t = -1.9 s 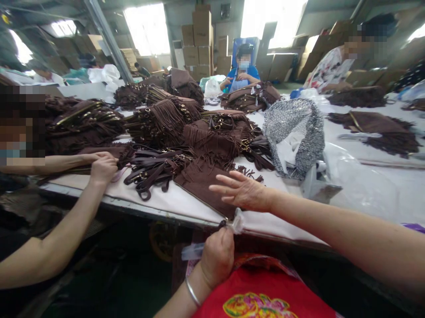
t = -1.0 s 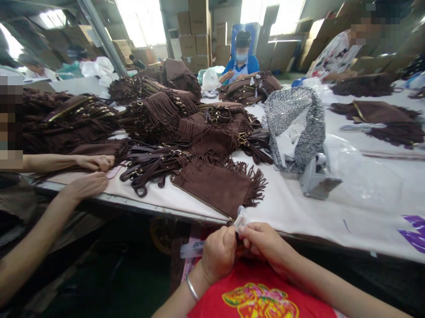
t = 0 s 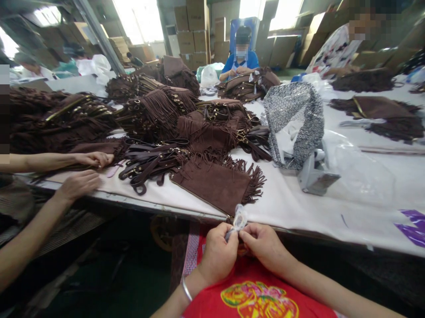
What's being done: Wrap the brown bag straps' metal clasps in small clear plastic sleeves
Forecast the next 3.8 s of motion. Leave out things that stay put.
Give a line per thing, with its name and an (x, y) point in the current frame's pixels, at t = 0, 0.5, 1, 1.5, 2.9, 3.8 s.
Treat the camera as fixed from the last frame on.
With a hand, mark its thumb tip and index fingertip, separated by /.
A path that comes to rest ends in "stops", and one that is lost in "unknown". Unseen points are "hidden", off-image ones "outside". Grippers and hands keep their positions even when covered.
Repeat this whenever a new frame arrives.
clear plastic sleeve: (237, 223) (236, 224) (232, 227) (229, 228) (218, 244) (229, 219)
left hand: (235, 231)/(239, 237) (235, 230)/(235, 240) (229, 234)/(230, 239) (236, 242)/(231, 243) (229, 221)/(230, 225) (227, 225)/(230, 231)
right hand: (240, 232)/(242, 242) (239, 229)/(239, 241) (234, 228)/(235, 237) (234, 228)/(229, 225) (239, 223)/(235, 229) (234, 227)/(234, 230)

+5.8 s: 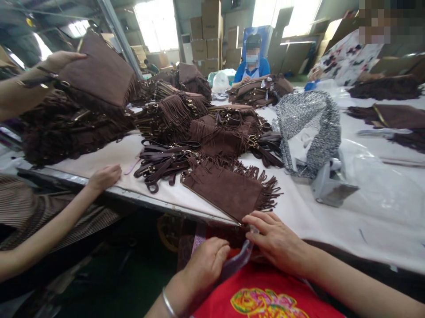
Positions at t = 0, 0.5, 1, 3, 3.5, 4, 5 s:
brown fringed bag with strap: (227, 190) (231, 184) (226, 176) hidden (226, 172) (222, 178) (224, 178)
clear plastic sleeve: (242, 255) (252, 231) (258, 223) hidden (262, 212) (262, 222) (266, 248)
left hand: (231, 248)/(233, 248) (259, 218)/(250, 225) (255, 211)/(255, 217) unknown
right hand: (256, 244)/(248, 242) (271, 204)/(265, 210) (253, 181)/(253, 176) (381, 177)/(379, 185) (323, 193)/(318, 198) (269, 194)/(267, 201) (281, 253)/(278, 259)

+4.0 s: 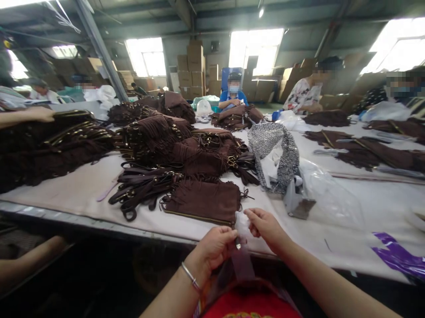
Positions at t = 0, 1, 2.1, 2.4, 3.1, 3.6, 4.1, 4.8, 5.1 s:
clear plastic sleeve: (242, 243) (246, 271) (252, 274) (251, 264) (246, 258) (239, 245) (236, 243) stops
left hand: (241, 233)/(237, 237) (240, 231)/(238, 235) (241, 233)/(238, 234) (245, 235)/(243, 238) (244, 236)/(242, 240) (235, 244)/(234, 250) (231, 238)/(231, 240) (233, 235)/(233, 240) (230, 238)/(230, 240)
right hand: (246, 213)/(246, 220) (259, 275)/(258, 282) (257, 274)/(264, 285) (254, 263)/(259, 273) (248, 251)/(254, 263) (238, 234)/(241, 247) (241, 236)/(243, 248) (246, 235)/(239, 229) (239, 233)/(236, 234)

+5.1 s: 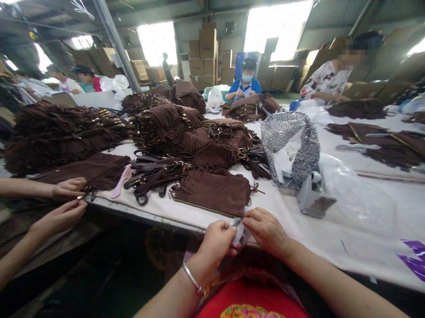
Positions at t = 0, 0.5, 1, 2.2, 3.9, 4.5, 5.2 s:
clear plastic sleeve: (240, 233) (237, 237) (234, 240) (233, 252) (242, 231) (242, 236) (240, 231)
piece of clear tape: hidden hidden hidden hidden (327, 191) (284, 229) (239, 229)
left hand: (236, 229)/(237, 231) (228, 237)/(233, 235) (226, 250)/(231, 239) (239, 226)/(234, 235) (236, 226)/(237, 236) (235, 228)/(237, 240) (236, 233)/(242, 241)
right hand: (246, 225)/(242, 226) (242, 221)/(238, 222) (240, 221)/(234, 226) (241, 225)/(239, 229) (330, 191)/(330, 195) (287, 228)/(291, 239) (240, 228)/(246, 241)

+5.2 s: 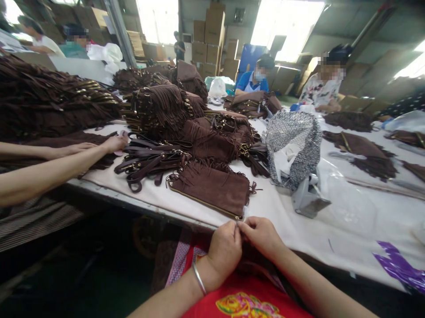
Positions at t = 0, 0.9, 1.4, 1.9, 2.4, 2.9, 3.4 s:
clear plastic sleeve: (240, 226) (240, 226) (237, 233) (238, 237) (236, 238) (237, 239) (236, 242)
left hand: (236, 227)/(241, 235) (238, 226)/(237, 232) (234, 228)/(234, 238) (227, 238)/(232, 241) (225, 239)/(230, 239) (229, 231)/(232, 240) (234, 229)/(233, 242)
right hand: (240, 223)/(246, 236) (242, 227)/(238, 230) (241, 226)/(243, 228) (238, 216)/(232, 220) (226, 221)/(229, 224) (234, 228)/(238, 231) (238, 235)/(235, 233)

